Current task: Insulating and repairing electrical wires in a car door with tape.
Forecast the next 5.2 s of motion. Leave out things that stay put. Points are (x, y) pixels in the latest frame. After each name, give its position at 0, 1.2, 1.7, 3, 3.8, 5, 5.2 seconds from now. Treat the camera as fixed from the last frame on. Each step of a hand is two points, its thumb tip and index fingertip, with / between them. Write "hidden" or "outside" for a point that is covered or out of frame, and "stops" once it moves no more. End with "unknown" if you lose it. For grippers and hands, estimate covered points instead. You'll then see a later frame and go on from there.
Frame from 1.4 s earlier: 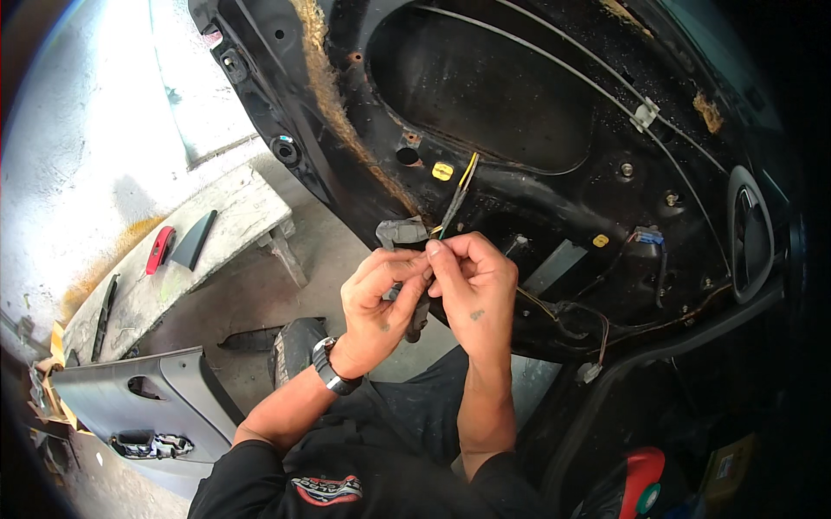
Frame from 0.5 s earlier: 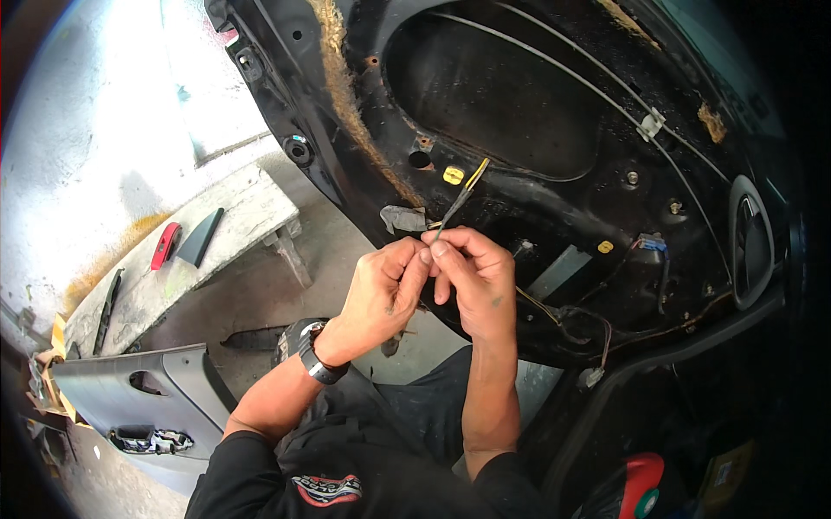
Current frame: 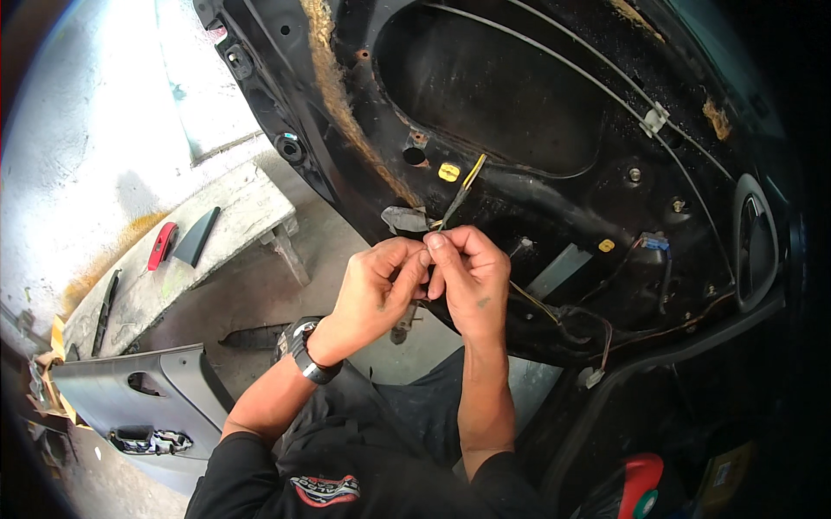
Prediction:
door lock actuator with green and blue leads: (403, 323) (389, 332) (395, 313) (417, 316) (407, 303) (416, 332) (412, 327)
left hand: (428, 256)/(432, 262) (418, 249)/(422, 263) (411, 248)/(417, 254) (414, 281)/(417, 255) (396, 284)/(400, 278) (440, 293)/(418, 279) (425, 306)/(388, 305)
right hand: (437, 235)/(429, 245) (431, 241)/(422, 237) (465, 250)/(448, 251) (428, 271)/(433, 254) (441, 245)/(437, 234) (444, 264)/(444, 263) (439, 264)/(440, 262)

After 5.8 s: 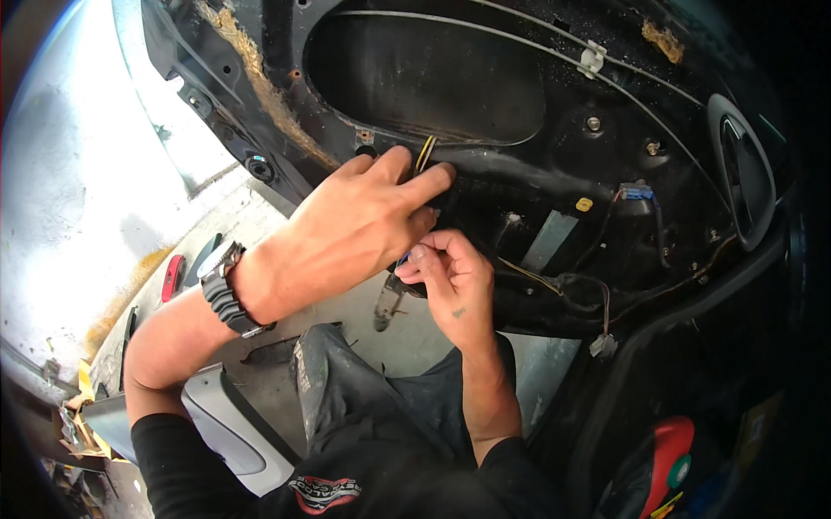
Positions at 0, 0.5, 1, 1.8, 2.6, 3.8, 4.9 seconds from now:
taped wire harness with grey connector: (419, 166) (410, 155) (413, 159) (406, 175) (416, 181) stops
door lock actuator with green and blue leads: (388, 302) (403, 301) (429, 310) (414, 306) (404, 304) (389, 290) (397, 294)
left hand: (405, 233)/(409, 216) (429, 221)/(434, 212) (432, 213)/(436, 184) (392, 226)/(404, 195) (421, 235)/(422, 207) (413, 233)/(419, 204) (417, 232)/(422, 200)
right hand: (417, 249)/(414, 250) (426, 251)/(420, 250) (445, 233)/(435, 231) (440, 234)/(431, 231) (439, 226)/(435, 223) (422, 226)/(421, 222) (440, 239)/(446, 220)

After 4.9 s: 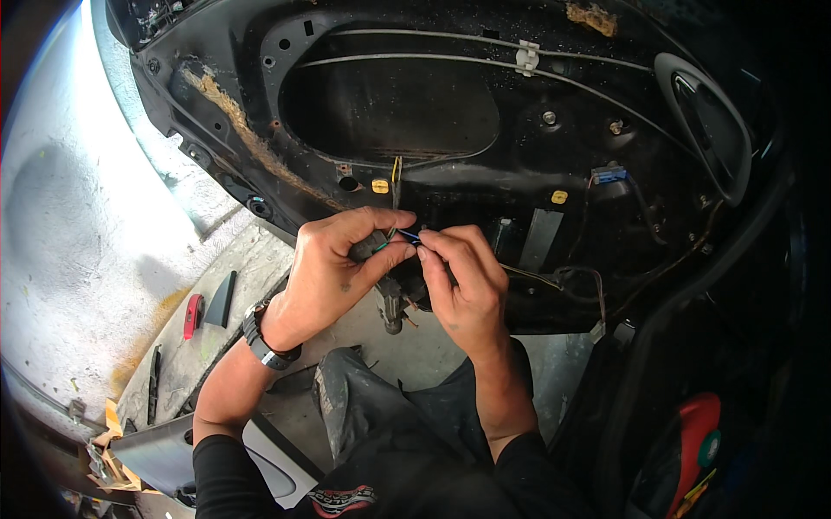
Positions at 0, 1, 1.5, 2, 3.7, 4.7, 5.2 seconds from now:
door lock actuator with green and blue leads: (392, 306) (388, 304) (395, 299) (390, 304) (392, 306) (390, 313) (378, 297)
left hand: (404, 249)/(404, 219) (407, 254)/(408, 224) (405, 253)/(404, 238) (398, 246)/(396, 234) (406, 258)/(406, 248) (405, 251)/(405, 242) (396, 262)/(398, 249)
right hand: (427, 252)/(429, 233) (424, 249)/(429, 240) (423, 253)/(425, 246) (426, 253)/(438, 234) (417, 255)/(416, 264) (415, 267)/(419, 243) (408, 265)/(415, 254)

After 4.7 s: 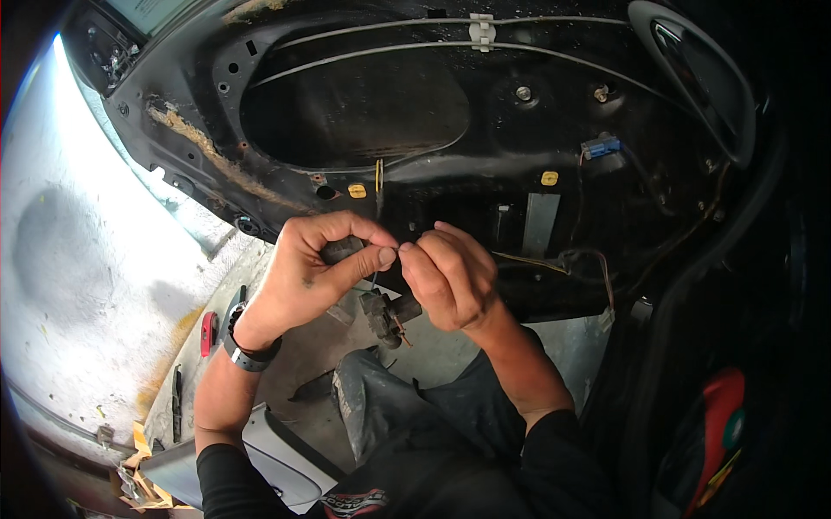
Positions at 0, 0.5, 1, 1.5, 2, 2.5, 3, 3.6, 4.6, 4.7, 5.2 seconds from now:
taped wire harness with grey connector: (379, 205) (377, 212) (379, 206) (385, 208) (383, 210) (385, 209) (388, 209) (396, 221) stops
door lock actuator with green and blue leads: (382, 318) (371, 303) (373, 317) (375, 320) (379, 320) (379, 310) (375, 311) (406, 305) (399, 318) stops
left hand: (390, 255)/(390, 245) (384, 266)/(385, 252) (384, 256)/(387, 246) (389, 261)/(391, 253) (391, 260)/(392, 252) (390, 268)/(395, 243) (392, 270)/(393, 242) (388, 293)/(387, 278) (397, 269)/(390, 267) (392, 268)/(390, 265) (391, 274)/(381, 273)
right hand: (405, 268)/(404, 244) (398, 267)/(404, 255) (418, 261)/(413, 247) (404, 261)/(412, 249) (415, 265)/(409, 251) (406, 271)/(414, 250) (412, 274)/(413, 272) (415, 267)/(412, 270) (387, 244)/(391, 251) stops

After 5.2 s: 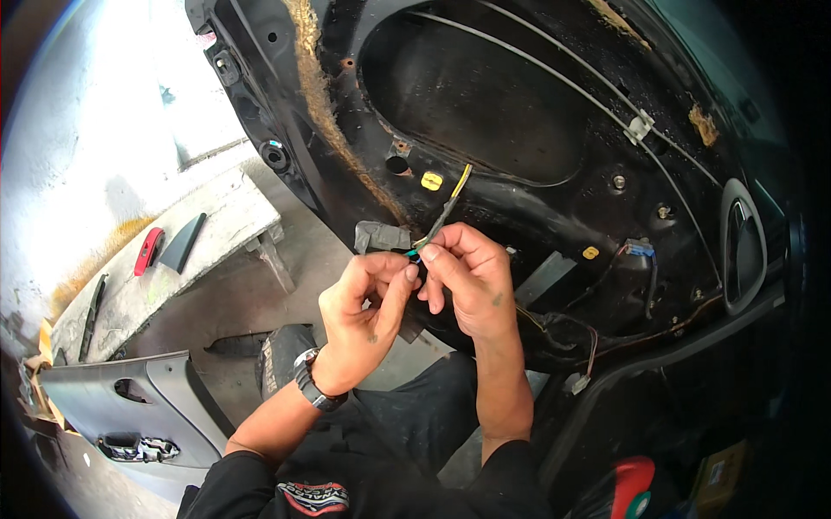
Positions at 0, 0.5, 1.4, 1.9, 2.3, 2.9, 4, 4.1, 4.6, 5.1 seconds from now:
door lock actuator with green and blue leads: (408, 324) (402, 331) (390, 339) (391, 338) (395, 323) (406, 317) (402, 322) (400, 319) (406, 326) (407, 323)
left hand: (408, 274)/(398, 269) (407, 274)/(405, 264) (414, 277)/(417, 271) (413, 275)/(407, 266) (403, 261)/(412, 264) (401, 280)/(396, 268) (409, 275)/(405, 271) (406, 273)/(401, 270) (412, 271)/(419, 263) (410, 282)/(409, 274)
right hand: (426, 249)/(423, 254) (424, 245)/(422, 254) (433, 271)/(433, 263) (441, 250)/(429, 247) (417, 243)/(419, 250) (418, 243)/(419, 254) (424, 270)/(420, 263) (424, 276)/(418, 264) (435, 271)/(431, 263) (419, 272)/(429, 267)

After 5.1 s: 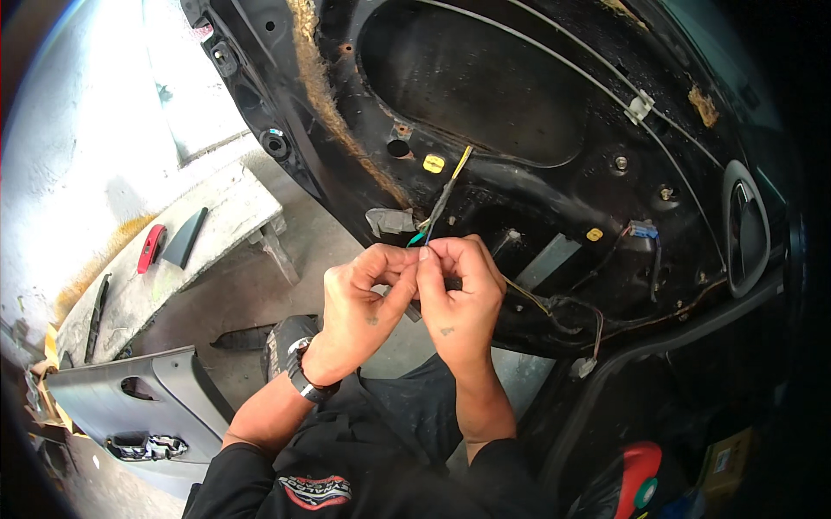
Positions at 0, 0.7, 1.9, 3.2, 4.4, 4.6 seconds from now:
taped wire harness with grey connector: (439, 205) (437, 207) (432, 201) (439, 204) (362, 158) (351, 155)
door lock actuator with green and blue leads: (412, 309) (417, 320) (404, 328) (401, 311) (333, 289) (353, 288)
left hand: (413, 267)/(413, 259) (415, 270)/(405, 261) (407, 274)/(396, 252) (409, 263)/(386, 244) (347, 215)/(334, 190) (312, 251)/(302, 228)
right hand: (422, 257)/(432, 251) (441, 243)/(427, 250) (421, 248)/(407, 250) (429, 252)/(424, 244) (412, 266)/(425, 265) (635, 435)/(628, 437)

